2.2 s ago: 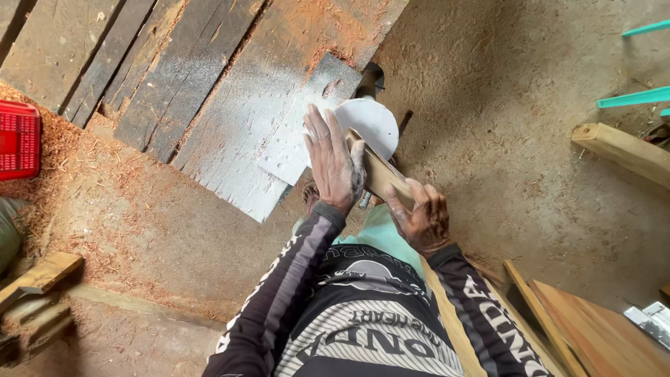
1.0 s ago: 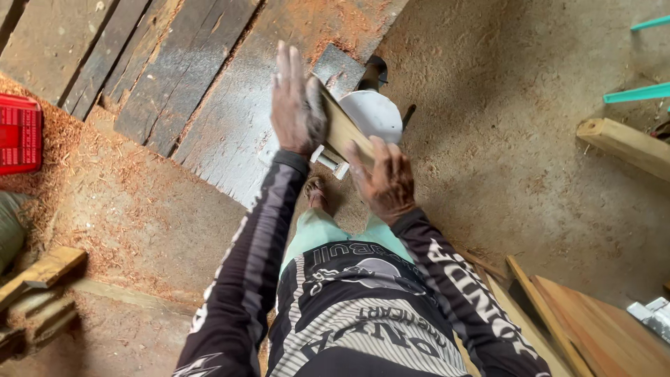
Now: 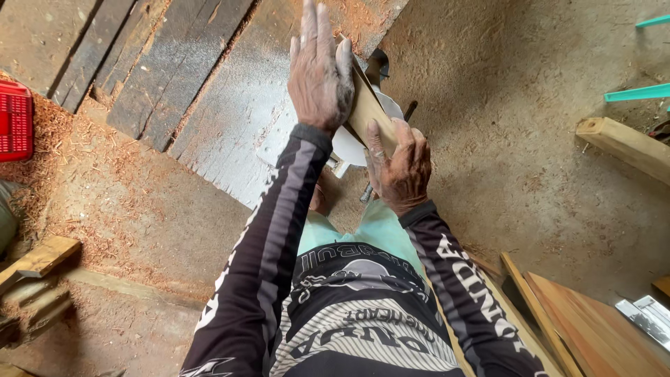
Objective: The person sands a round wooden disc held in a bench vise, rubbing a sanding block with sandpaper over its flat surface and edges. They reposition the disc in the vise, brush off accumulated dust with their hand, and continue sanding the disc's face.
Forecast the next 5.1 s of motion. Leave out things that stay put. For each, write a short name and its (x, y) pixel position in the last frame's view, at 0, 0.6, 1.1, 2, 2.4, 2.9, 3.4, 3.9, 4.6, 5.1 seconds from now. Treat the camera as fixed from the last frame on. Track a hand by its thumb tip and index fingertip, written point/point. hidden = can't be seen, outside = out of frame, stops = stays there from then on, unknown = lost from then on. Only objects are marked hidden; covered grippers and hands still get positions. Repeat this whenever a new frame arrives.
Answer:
wooden sanding block with sandpaper: (371, 117) (387, 138) (449, 41) (438, 91) (369, 106) (394, 99) (383, 119) (398, 115) (340, 96) (340, 98)
left hand: (340, 39)/(312, 4) (369, 69)/(340, 30) outside (334, 160)/(296, 156) (316, 143)/(280, 138) (369, 121)/(335, 92) (370, 121)/(323, 117) (388, 125)/(335, 112) (330, 109)/(280, 92) (333, 109)/(281, 98)
right hand: (372, 152)/(374, 129) (383, 168)/(389, 146) (441, 91)/(460, 58) (469, 115)/(451, 91) (405, 132)/(378, 119) (421, 124)/(402, 114) (416, 136)/(389, 131) (428, 136)/(406, 129) (372, 121)/(353, 111) (379, 120)/(357, 113)

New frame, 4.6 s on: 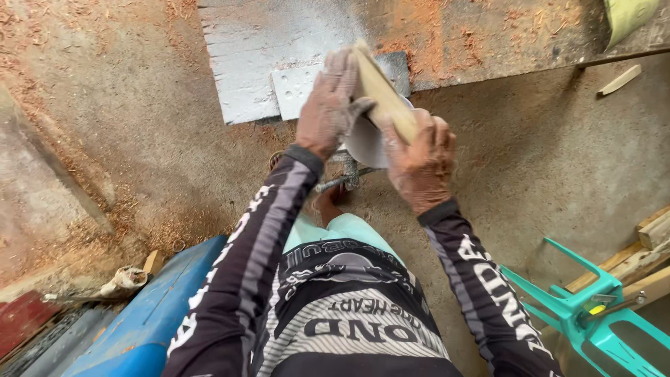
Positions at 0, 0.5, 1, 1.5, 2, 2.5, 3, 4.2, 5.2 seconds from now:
wooden sanding block with sandpaper: (387, 105) (386, 106) (392, 112) (398, 108) (415, 121) (417, 142) (421, 148) (383, 103) (396, 99)
left hand: (373, 106)/(348, 59) (374, 109)/(345, 63) (377, 118)/(349, 76) (384, 107)/(352, 67) (399, 121)/(365, 82) (398, 143)/(366, 104) (403, 147)/(374, 104) (366, 103)/(342, 59) (378, 102)/(351, 61)
right hand: (391, 143)/(388, 123) (396, 147)/(389, 127) (404, 151)/(395, 130) (408, 142)/(401, 120) (422, 153)/(417, 133) (420, 171)/(416, 151) (420, 174)/(418, 156) (390, 139)/(383, 119) (405, 132)/(396, 111)

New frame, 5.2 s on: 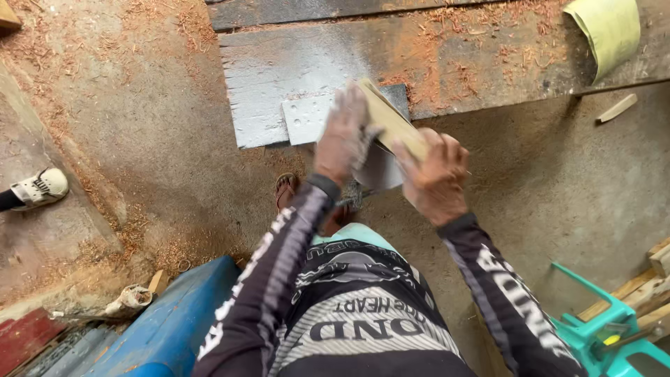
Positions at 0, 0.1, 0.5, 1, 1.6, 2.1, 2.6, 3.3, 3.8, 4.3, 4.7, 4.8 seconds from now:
wooden sanding block with sandpaper: (397, 129) (372, 137) (397, 131) (404, 136) (395, 125) (393, 122) (453, 203) (417, 207) (428, 162) (453, 142) (422, 118) (435, 119)
left hand: (380, 131)/(355, 94) (360, 137)/(334, 99) (380, 131)/(356, 92) (388, 137)/(368, 96) (376, 125)/(352, 86) (377, 126)/(356, 82) (356, 186)/(342, 152) (346, 150)/(313, 114) (354, 164)/(349, 158) (365, 164)/(362, 168) (369, 167)/(367, 173) (369, 167)/(365, 174)
right hand: (406, 158)/(397, 140) (384, 163)/(374, 146) (405, 163)/(399, 144) (408, 168)/(405, 151) (397, 164)/(395, 146) (397, 159)/(392, 139) (463, 229)/(473, 217) (429, 231)/(426, 213) (443, 183)/(442, 160) (468, 148)/(457, 132) (439, 124)/(434, 115) (444, 124)/(438, 114)

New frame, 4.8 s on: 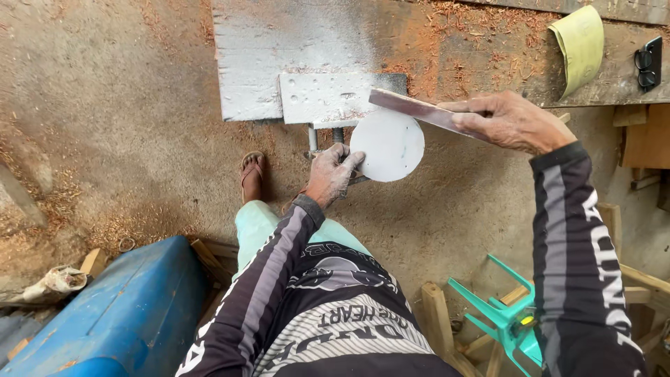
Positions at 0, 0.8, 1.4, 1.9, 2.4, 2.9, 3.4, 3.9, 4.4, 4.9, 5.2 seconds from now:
wooden sanding block with sandpaper: (438, 115) (419, 162) (393, 188) (388, 186) (362, 204) (393, 206) (404, 188) (400, 204) (334, 255) (308, 162) (291, 148)
left hand: (360, 156)/(354, 162) (350, 160)/(344, 170) (342, 158)/(334, 168) (350, 125)/(348, 114) (351, 144)/(344, 143) (351, 146)/(343, 144) (354, 149)/(345, 146) (357, 151)/(348, 148) (330, 151)/(320, 158) (299, 131)/(320, 141) (280, 113)/(299, 130)
right hand: (448, 122)/(439, 111) (415, 189)/(421, 172) (379, 204)/(385, 196) (372, 201)/(376, 196) (350, 214)/(353, 210) (376, 216)/(374, 211) (385, 211)/(395, 204) (382, 217)/(380, 213) (319, 266)/(322, 255) (324, 192)/(292, 170) (321, 185)/(287, 176)

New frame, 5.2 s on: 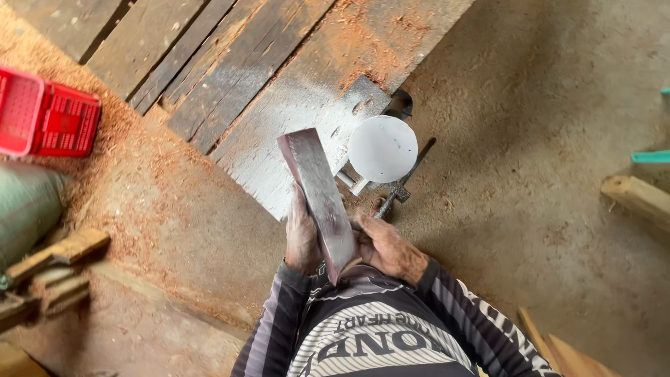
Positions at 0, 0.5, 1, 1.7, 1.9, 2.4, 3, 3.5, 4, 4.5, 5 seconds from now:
wooden sanding block with sandpaper: (319, 203) (337, 140) (338, 140) (342, 149) (337, 157) (346, 159) (385, 200) (364, 186) (361, 179) (338, 159) (331, 148)
left hand: (291, 191)/(317, 185) (329, 140)/(329, 130) (337, 143)/(325, 129) (349, 152)/(335, 132) (343, 151)/(324, 139) (332, 145)/(333, 139) (360, 196)/(354, 193) (343, 186)/(329, 186) (354, 180)/(345, 178) (332, 159)/(324, 146) (318, 144)/(308, 136)
right hand: (361, 209)/(335, 222) (454, 212)/(441, 206) (479, 234)/(474, 234) (467, 220)/(464, 219) (460, 222)/(458, 220) (464, 221)/(464, 219) (506, 182)/(505, 184) (489, 183)/(486, 180) (492, 180)/(489, 177) (488, 184)/(487, 180) (471, 176)/(469, 173)

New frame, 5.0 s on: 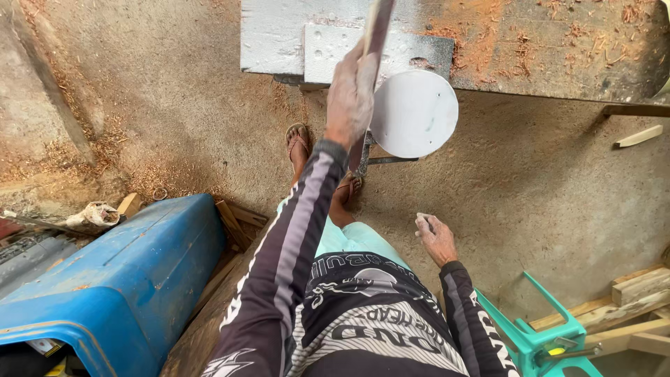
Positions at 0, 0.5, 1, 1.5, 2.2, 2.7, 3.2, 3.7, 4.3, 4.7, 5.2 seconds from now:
wooden sanding block with sandpaper: (367, 79) (394, 190) (423, 174) (435, 165) (501, 181) (468, 185) (432, 147) (402, 105) (410, 140) (409, 121) (398, 151)
left hand: (367, 60)/(360, 44) (388, 177)/(366, 157) (414, 172)/(398, 162) (413, 157)/(408, 164) (486, 173)/(460, 170) (473, 187)/(441, 171) (345, 171)/(351, 175) (297, 180)/(301, 180) (246, 234)/(246, 236) (232, 184)/(233, 188) (203, 170)/(202, 174)
right hand: (418, 217)/(417, 213) (474, 200)/(469, 183) (442, 197)/(452, 174) (448, 185)/(465, 167) (508, 201)/(530, 182) (468, 201)/(472, 187) (439, 175)/(429, 147) (401, 131)/(396, 108) (410, 156)/(403, 131) (407, 155)/(405, 126) (392, 171)/(396, 151)

